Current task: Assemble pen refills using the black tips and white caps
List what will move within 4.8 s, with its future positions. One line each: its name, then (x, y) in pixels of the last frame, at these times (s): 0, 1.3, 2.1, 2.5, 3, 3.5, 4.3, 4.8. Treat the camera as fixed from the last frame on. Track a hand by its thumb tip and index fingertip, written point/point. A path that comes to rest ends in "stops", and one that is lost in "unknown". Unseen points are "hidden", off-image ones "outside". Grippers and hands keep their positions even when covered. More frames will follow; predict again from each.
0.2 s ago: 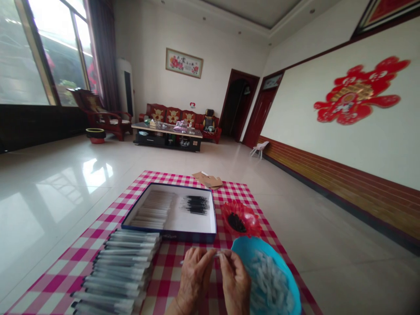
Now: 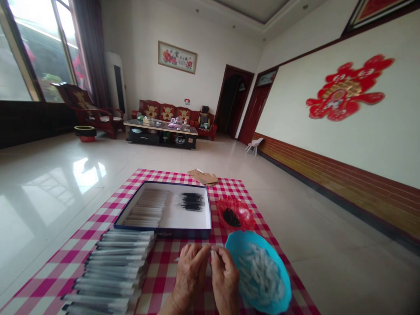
right hand: (216, 252)/(212, 249) (229, 212)/(228, 213) (216, 250)/(214, 245) (215, 251)/(211, 248) (214, 253)/(210, 249) (214, 254)/(211, 255) (215, 254)/(212, 261) (215, 254)/(213, 262)

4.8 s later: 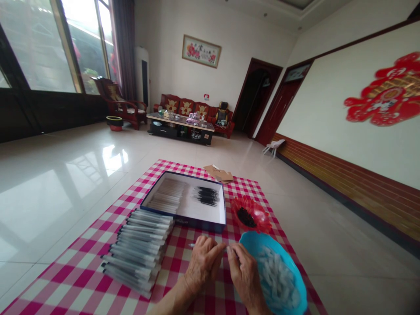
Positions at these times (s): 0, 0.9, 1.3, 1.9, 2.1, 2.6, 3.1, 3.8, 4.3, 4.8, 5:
translucent pen barrel: (209, 247) (208, 247) (213, 241) (214, 238) (210, 238) (209, 239) (213, 243) (214, 245) (218, 248) (217, 254) (216, 257)
white pen cap: hidden hidden hidden hidden hidden hidden hidden (242, 236) (233, 237) (228, 242) (228, 243)
left hand: (219, 252)/(226, 247) (219, 253)/(227, 247) (218, 251)/(225, 242) (211, 238)/(212, 234) (214, 239)/(217, 234) (212, 235)/(215, 232) (220, 239)/(223, 234) (220, 245)/(223, 232) (222, 249)/(227, 238) (224, 248)/(228, 258) (223, 249)/(226, 262)
right hand: (230, 249)/(227, 255) (229, 249)/(226, 256) (230, 246)/(226, 249) (208, 255)/(202, 259) (203, 262)/(197, 263) (210, 266)/(205, 276) (261, 259)/(256, 262) (243, 237)/(240, 233) (236, 237)/(234, 233) (231, 240)/(228, 236) (232, 240)/(229, 235)

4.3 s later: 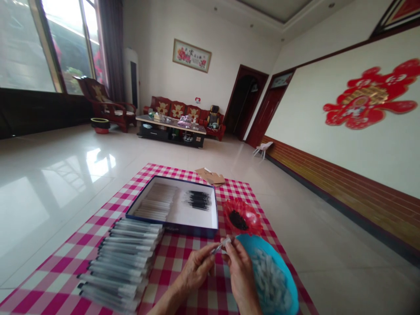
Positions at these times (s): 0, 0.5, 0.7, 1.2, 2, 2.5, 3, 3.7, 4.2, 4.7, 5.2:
translucent pen barrel: (209, 255) (208, 261) (208, 265) (204, 271) (205, 262) (209, 262) (211, 265) (207, 258) (212, 262) (167, 289) hidden
white pen cap: (225, 242) (220, 248) (220, 249) (218, 255) (218, 252) (219, 250) (220, 253) (216, 250) (224, 254) (185, 281) hidden
left hand: (214, 256)/(219, 243) (215, 255)/(220, 265) (215, 255)/(218, 270) (212, 256)/(215, 274) (212, 258)/(217, 251) (216, 256)/(221, 264) (218, 257)/(220, 273) (213, 259)/(218, 261) (218, 263)/(217, 265) (163, 294)/(168, 293) (121, 263)/(129, 258)
right hand: (228, 242)/(226, 238) (223, 245)/(220, 241) (223, 246)/(220, 241) (221, 249)/(221, 249) (219, 247)/(218, 248) (223, 245)/(220, 240) (225, 246)/(215, 245) (223, 244)/(214, 242) (232, 251)/(222, 244) (213, 268)/(205, 259) (206, 273)/(200, 267)

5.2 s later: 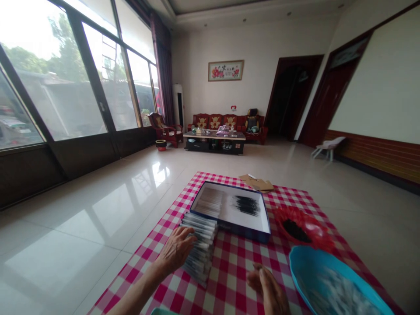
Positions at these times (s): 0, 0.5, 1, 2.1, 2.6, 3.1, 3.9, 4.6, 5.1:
translucent pen barrel: hidden hidden hidden hidden hidden (251, 238) (239, 234) (240, 236) (256, 254)
black ink refill: hidden hidden hidden hidden hidden hidden hidden (242, 202) (290, 248)
left hand: (192, 243)/(197, 242) (194, 246)/(199, 244) (193, 246)/(198, 247) (215, 211)/(215, 208) (217, 211)/(216, 208) (252, 238)/(254, 242) (241, 231)/(246, 241) (242, 232)/(245, 230) (260, 259)/(264, 248)

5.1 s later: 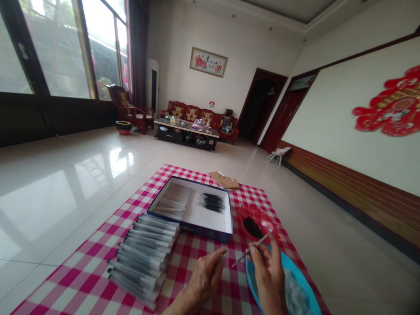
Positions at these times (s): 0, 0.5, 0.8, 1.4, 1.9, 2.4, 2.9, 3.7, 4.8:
translucent pen barrel: (217, 258) (220, 275) (218, 269) (212, 259) (212, 259) (212, 258) (212, 258) (208, 265) (205, 261)
black ink refill: (249, 250) (253, 266) (235, 267) hidden hidden hidden hidden hidden hidden
small black pen tip: hidden hidden hidden hidden hidden hidden (243, 244) (229, 264) hidden
left hand: (220, 263)/(225, 251) (228, 280)/(237, 272) (225, 273)/(232, 263) (219, 265)/(225, 256) (221, 265)/(226, 257) (220, 264)/(226, 257) (220, 264)/(227, 257) (221, 266)/(227, 264) (219, 265)/(225, 265)
right hand: (254, 245)/(268, 232) (257, 266)/(269, 254) (242, 269)/(238, 263) (238, 274)/(235, 253) (270, 249)/(265, 243) (248, 223)/(249, 220) (246, 244)/(243, 240) (233, 268)/(228, 263) (230, 263)/(224, 264)

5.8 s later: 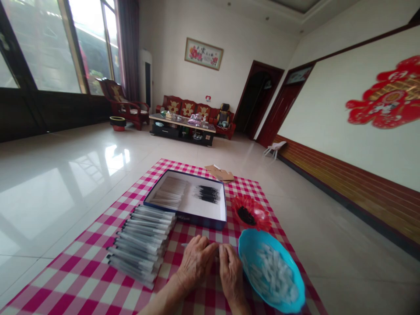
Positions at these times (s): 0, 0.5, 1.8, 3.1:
translucent pen barrel: (199, 246) (200, 246) (200, 238) (215, 247)
left hand: (213, 252)/(218, 251) (214, 252)/(218, 252) (207, 241)/(209, 238) (215, 252)/(221, 244)
right hand: (223, 246)/(217, 255) (222, 248)/(217, 254) (223, 248)/(214, 256) (249, 243)/(242, 238)

